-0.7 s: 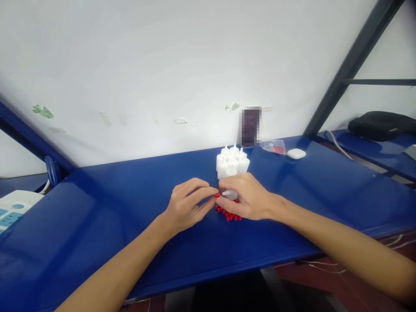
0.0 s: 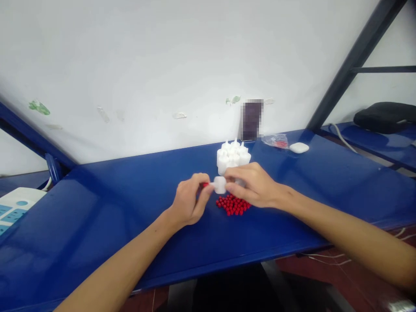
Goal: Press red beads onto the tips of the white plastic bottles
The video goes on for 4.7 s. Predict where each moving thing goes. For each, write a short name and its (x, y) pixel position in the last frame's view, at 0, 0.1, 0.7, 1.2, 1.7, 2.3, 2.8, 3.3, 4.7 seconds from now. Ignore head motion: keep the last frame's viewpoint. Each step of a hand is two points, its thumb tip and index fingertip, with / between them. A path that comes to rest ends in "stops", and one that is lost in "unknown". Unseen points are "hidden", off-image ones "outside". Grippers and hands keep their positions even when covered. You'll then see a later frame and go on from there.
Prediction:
white plastic bottle: (219, 185) (205, 181) (190, 182) stops
white plastic bottle: hidden (230, 173) (231, 172) (230, 173) (227, 183) (227, 195) (227, 195) (220, 191) hidden
red bead: (205, 185) (193, 180) (188, 178) stops
red bead: hidden hidden hidden (218, 204) hidden hidden hidden (209, 192) hidden
left hand: (208, 186)/(210, 187) (199, 179)/(196, 185) (214, 207)/(209, 202) (221, 207)/(214, 205) (215, 199)/(208, 202) (217, 199)/(213, 204) (220, 202)/(214, 205) (210, 192)/(205, 199) (221, 200)/(227, 196)
right hand: (223, 186)/(231, 190) (226, 180)/(238, 185) (244, 165)/(241, 178) (240, 170)/(243, 184) (213, 189)/(226, 193) (215, 200)/(215, 192) (220, 202)/(214, 195) (214, 192)/(208, 186) (221, 199)/(209, 188)

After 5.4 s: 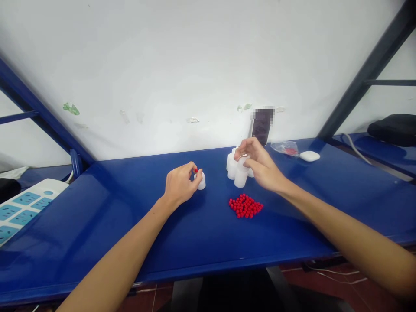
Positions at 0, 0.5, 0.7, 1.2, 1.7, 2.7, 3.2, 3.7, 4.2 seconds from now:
white plastic bottle: (241, 173) (242, 173) (241, 173) (238, 180) (233, 181) (239, 179) (240, 179) (238, 184) (238, 187)
red bead: hidden hidden hidden hidden hidden (232, 206) (223, 181) (227, 184) hidden
left hand: (200, 171)/(195, 176) (219, 193)/(221, 191) (230, 207)/(235, 201) (232, 209)/(235, 206) (232, 211)/(233, 209) (232, 211)/(233, 208) (224, 184)/(224, 182) (224, 187)/(227, 184) (228, 192)/(233, 191)
right hand: (245, 164)/(242, 151) (248, 157)/(249, 155) (244, 159)/(246, 159) (235, 171)/(233, 171) (223, 178)/(219, 183) (228, 181)/(229, 179) (229, 187)/(229, 182) (224, 192)/(237, 190) (223, 192)/(239, 195)

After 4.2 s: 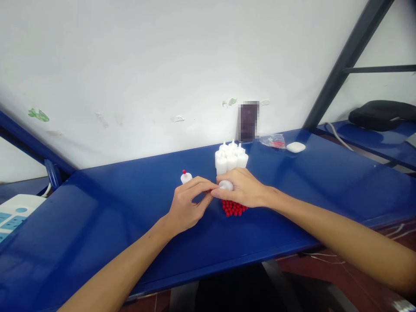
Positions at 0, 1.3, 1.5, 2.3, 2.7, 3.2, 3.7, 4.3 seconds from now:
white plastic bottle: (226, 185) (230, 180) (226, 180) (222, 186) (208, 176) (181, 167) (184, 173) (184, 173)
red bead: hidden hidden hidden hidden (200, 175) (177, 160) (181, 162) (181, 162)
left hand: (215, 192)/(220, 191) (181, 171)/(183, 161) (184, 172)/(184, 160) (213, 192)/(217, 191) (197, 176)/(197, 173) (176, 162)/(180, 157) (174, 163)/(171, 150) (225, 207)/(241, 202)
right hand: (210, 192)/(227, 194) (215, 187)/(226, 186) (211, 183)/(222, 187) (209, 189)/(224, 195) (210, 180)/(217, 187) (216, 181)/(225, 188) (215, 177)/(229, 188) (218, 215)/(234, 212)

